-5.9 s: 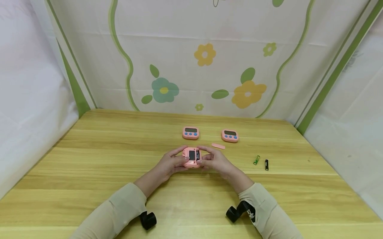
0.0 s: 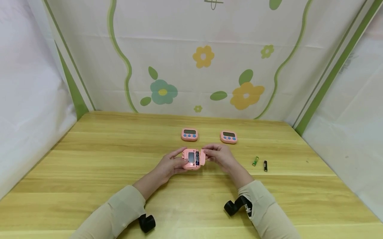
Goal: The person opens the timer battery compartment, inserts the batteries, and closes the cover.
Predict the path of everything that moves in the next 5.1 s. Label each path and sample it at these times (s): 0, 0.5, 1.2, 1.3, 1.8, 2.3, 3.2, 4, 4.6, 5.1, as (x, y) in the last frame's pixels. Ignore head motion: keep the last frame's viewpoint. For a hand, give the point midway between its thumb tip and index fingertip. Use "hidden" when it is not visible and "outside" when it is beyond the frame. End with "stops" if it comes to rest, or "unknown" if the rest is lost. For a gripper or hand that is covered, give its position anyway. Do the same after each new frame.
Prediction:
right hand: (203, 151) (200, 152) (198, 155) (198, 156) (197, 158) (197, 155) (196, 152) (198, 151) (190, 157) (193, 155)

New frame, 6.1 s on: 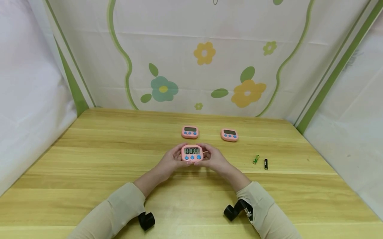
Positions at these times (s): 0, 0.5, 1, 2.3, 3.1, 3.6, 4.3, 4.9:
pink digital timer: (192, 153) (192, 153) (190, 153) (167, 133) (154, 128) (151, 129) stops
left hand: (188, 153) (188, 153) (189, 153) (164, 134) (151, 128) (148, 129) stops

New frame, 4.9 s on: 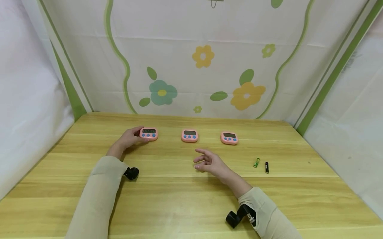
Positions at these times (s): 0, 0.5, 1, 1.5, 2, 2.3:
left hand: (144, 133) (144, 134) (143, 133) (143, 127) (154, 125) (165, 125)

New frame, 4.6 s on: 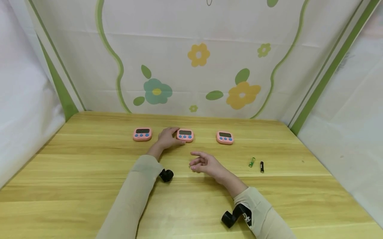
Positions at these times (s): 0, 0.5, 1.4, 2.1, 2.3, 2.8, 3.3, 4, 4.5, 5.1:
pink digital timer: (185, 135) (185, 137) (186, 136) (188, 141) (190, 144) (187, 151) (186, 155) (189, 158) (190, 156) (190, 155)
left hand: (182, 135) (182, 137) (183, 136) (185, 142) (186, 146) (183, 153) (183, 157) (187, 160) (186, 155) (184, 155)
right hand: (191, 161) (191, 160) (191, 160) (197, 153) (198, 152) (197, 153) (193, 158) (193, 158) (194, 157) (195, 155)

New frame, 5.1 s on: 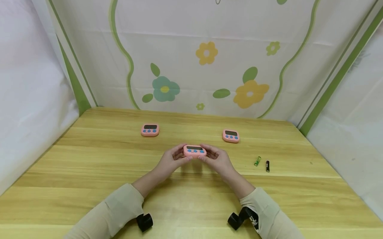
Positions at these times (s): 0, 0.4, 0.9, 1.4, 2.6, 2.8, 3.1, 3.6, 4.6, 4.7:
pink digital timer: (194, 151) (195, 151) (194, 151) (194, 153) (194, 157) (194, 159) (195, 161) (195, 164) stops
left hand: (190, 151) (188, 150) (187, 148) (186, 150) (189, 153) (190, 154) (190, 156) (191, 159) stops
right hand: (200, 151) (200, 151) (201, 150) (201, 148) (200, 154) (200, 154) (200, 156) (200, 159) stops

